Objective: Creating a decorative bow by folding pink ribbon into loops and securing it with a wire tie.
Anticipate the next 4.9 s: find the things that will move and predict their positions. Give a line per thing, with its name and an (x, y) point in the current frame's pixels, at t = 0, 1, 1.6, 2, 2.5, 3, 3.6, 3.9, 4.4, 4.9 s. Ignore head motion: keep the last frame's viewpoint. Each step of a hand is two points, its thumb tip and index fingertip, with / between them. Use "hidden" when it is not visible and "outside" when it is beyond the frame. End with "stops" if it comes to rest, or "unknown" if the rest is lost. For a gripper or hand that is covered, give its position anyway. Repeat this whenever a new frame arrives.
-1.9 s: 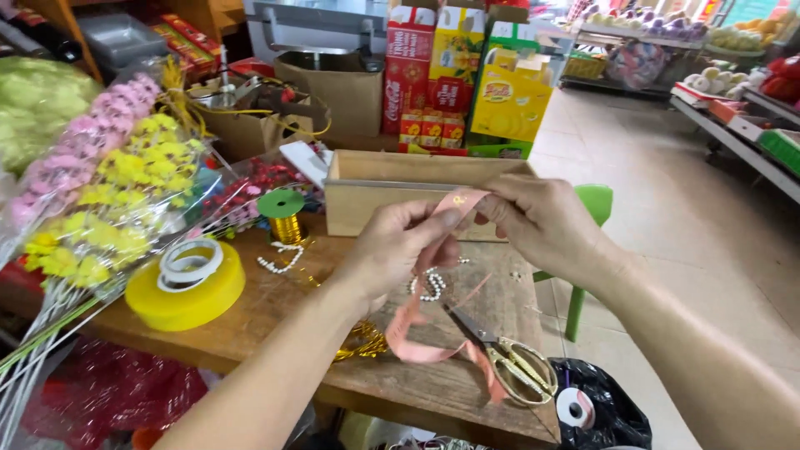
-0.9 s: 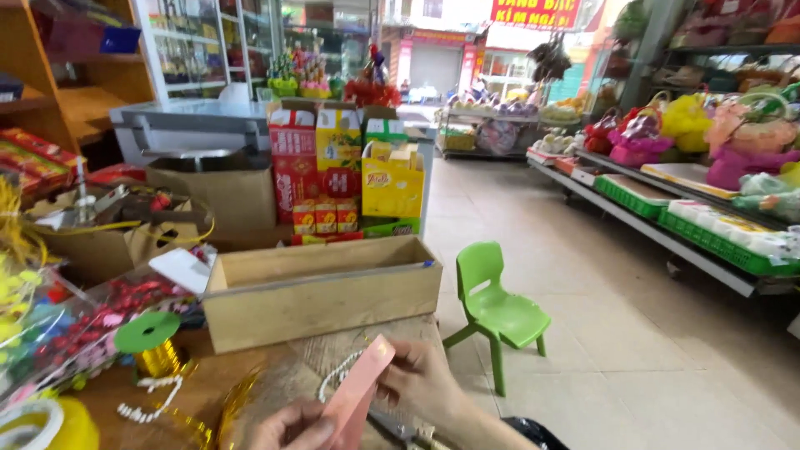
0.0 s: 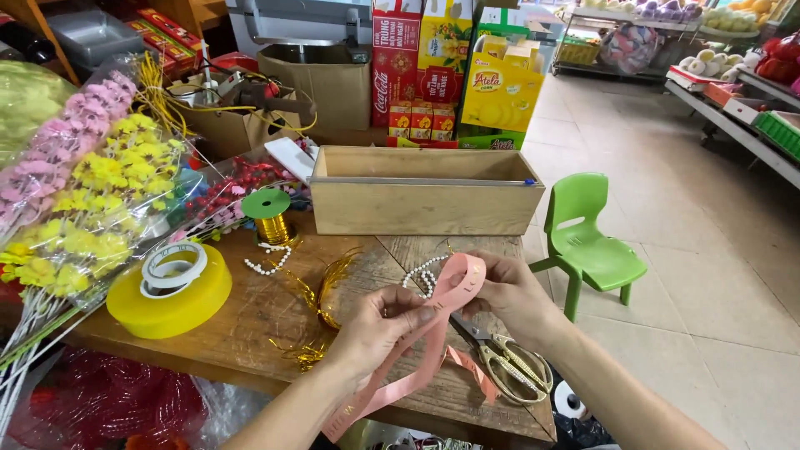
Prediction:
pink printed ribbon: (438, 306) (418, 295) (416, 292) (418, 297) (433, 301) (495, 274) (439, 316) (435, 317) (436, 315) (443, 297)
left hand: (430, 312)/(423, 306) (413, 299)/(411, 292) (415, 293)/(418, 275) (414, 298)/(421, 273) (419, 312)/(420, 265) (418, 336)/(423, 326) (413, 311)/(413, 282) (414, 317)/(420, 283) (415, 314)/(418, 278) (405, 277)/(433, 275)
right hand: (453, 278)/(443, 278) (425, 288)/(425, 288) (424, 288)/(428, 285) (422, 292)/(415, 279) (432, 288)/(429, 282) (501, 244)/(497, 243) (434, 299)/(431, 295) (427, 305)/(421, 297) (433, 300)/(427, 293) (442, 288)/(436, 283)

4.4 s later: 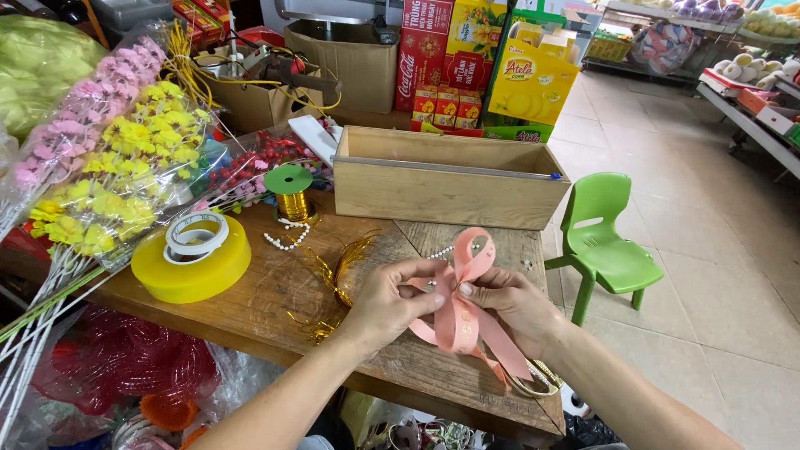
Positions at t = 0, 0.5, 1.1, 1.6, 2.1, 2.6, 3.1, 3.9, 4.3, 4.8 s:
pink printed ribbon: (460, 302) (471, 285) (465, 299) (463, 302) (460, 304) (456, 304) (462, 300) (462, 296) (462, 304) (482, 357)
left hand: (441, 300)/(446, 265) (435, 262)/(462, 263) (403, 330)/(402, 327) (416, 268)/(413, 256) (438, 293)/(438, 262) (435, 289)/(435, 257) (444, 296)/(444, 257) (454, 298)/(450, 256) (442, 310)/(450, 255) (450, 306)/(464, 308)
right hand: (458, 288)/(452, 280) (469, 276)/(464, 270) (471, 281)/(467, 276) (463, 283)/(459, 283) (454, 290)/(447, 284) (453, 287)/(448, 283) (456, 283)/(450, 280) (456, 283)/(450, 279) (460, 296)/(454, 279) (474, 373)/(476, 363)

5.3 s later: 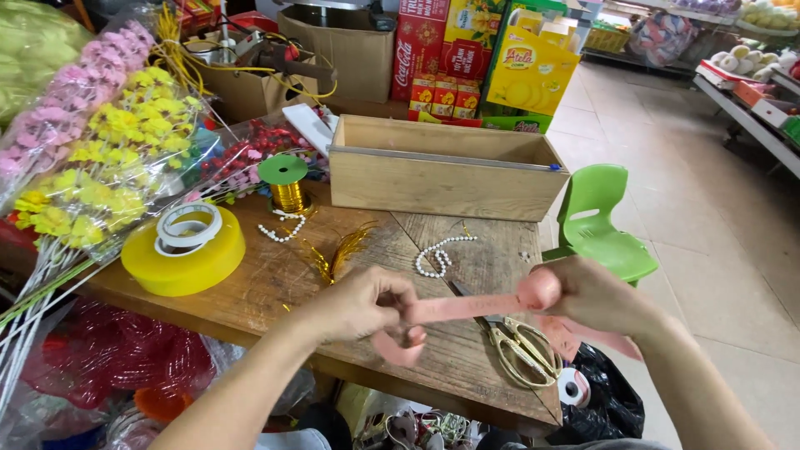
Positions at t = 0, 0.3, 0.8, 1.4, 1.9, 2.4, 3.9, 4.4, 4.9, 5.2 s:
pink printed ribbon: (515, 300) (517, 293) (509, 285) (472, 286) (470, 288) (489, 277) (495, 301) (473, 301) (474, 300) (513, 256)
left hand: (407, 332)/(421, 321) (403, 308)/(422, 309) (429, 301)/(442, 263) (455, 314)/(458, 268) (457, 316)/(459, 270) (442, 316)/(432, 239) (436, 302)/(429, 289) (423, 284)/(417, 269) (416, 276)/(402, 257) (441, 281)/(431, 311)
right hand: (535, 315)/(535, 311) (528, 309)/(529, 306) (505, 305)/(502, 293) (468, 293)/(466, 282) (462, 292)/(460, 281) (491, 280)/(486, 258) (489, 293)/(501, 289) (464, 299)/(474, 297) (463, 293)/(471, 291) (504, 244)/(508, 233)

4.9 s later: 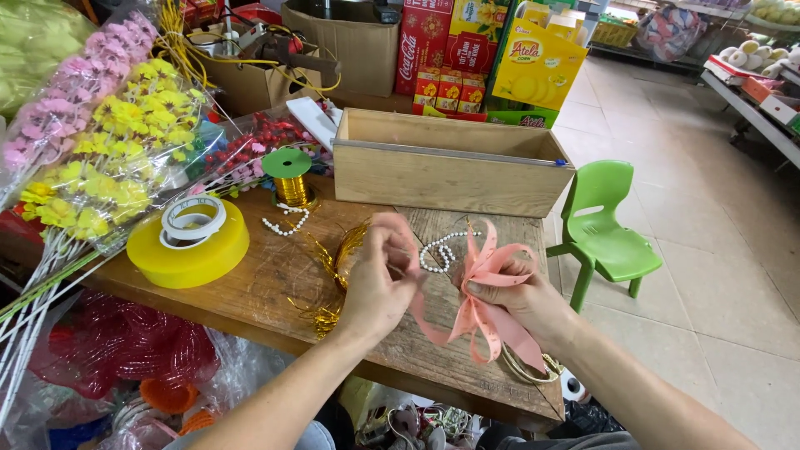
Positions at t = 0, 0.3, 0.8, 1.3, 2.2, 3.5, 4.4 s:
pink printed ribbon: (478, 294) (517, 251) (517, 241) (486, 274) (471, 282) (463, 289) (460, 296)
left hand: (420, 270)/(405, 250) (444, 274)/(434, 304) (428, 258)/(454, 256) (385, 246)/(380, 250) (447, 290)/(447, 263) (450, 308)/(453, 261) (448, 293)/(439, 283)
right hand: (467, 287)/(474, 285) (508, 238)/(512, 228) (519, 227)/(517, 226) (486, 273)/(492, 245) (469, 284)/(467, 267) (457, 292)/(459, 286) (454, 293)/(476, 283)

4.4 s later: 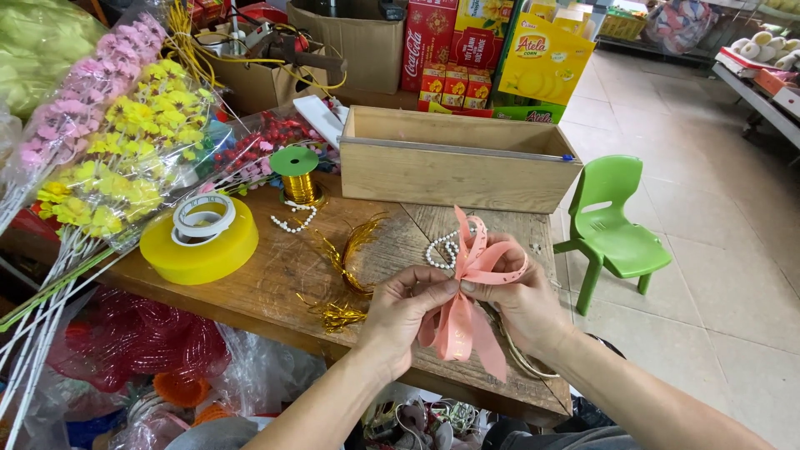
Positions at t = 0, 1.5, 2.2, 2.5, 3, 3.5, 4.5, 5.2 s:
pink printed ribbon: (465, 290) (460, 278) (266, 204) (309, 234) (347, 251) (353, 231) (449, 269) (449, 272)
gold wire twist tie: hidden hidden hidden hidden hidden (461, 251) (449, 273) (448, 272)
left hand: (453, 288)/(444, 277) (448, 291)/(446, 276) (267, 205)/(258, 208) (310, 234)/(301, 237) (352, 249)/(344, 248) (354, 234)/(348, 237) (449, 277)/(436, 272) (452, 280)/(440, 272)
right hand: (459, 287)/(481, 278) (454, 287)/(471, 253) (380, 299)/(374, 292) (367, 303)/(374, 299) (366, 294)/(372, 288) (497, 269)/(486, 263) (470, 293)/(455, 278) (478, 289)/(458, 282)

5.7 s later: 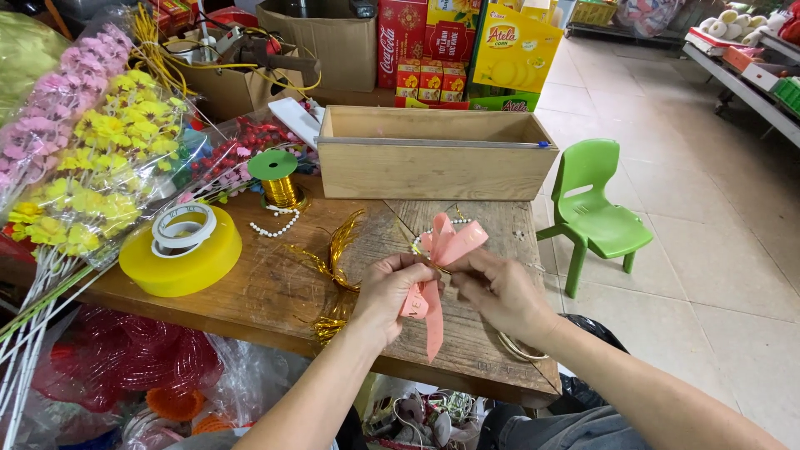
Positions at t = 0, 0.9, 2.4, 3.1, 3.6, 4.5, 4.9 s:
pink printed ribbon: (436, 265) (452, 268) (471, 304) (455, 256) (458, 257) (457, 277) (464, 280)
gold wire twist tie: (440, 269) (424, 252) (462, 287) (459, 257) (456, 254) hidden hidden
left hand: (436, 273)/(427, 269) (452, 278)/(446, 271) (469, 304)/(465, 291) (453, 254)/(442, 264) (459, 253)/(448, 254) (466, 275)/(456, 263) (463, 279)/(457, 262)
right hand: (455, 279)/(442, 273) (455, 279)/(462, 275) (481, 293)/(462, 273) (467, 261)/(464, 262) (463, 263)/(462, 261) (467, 270)/(467, 273) (469, 274)/(464, 271)

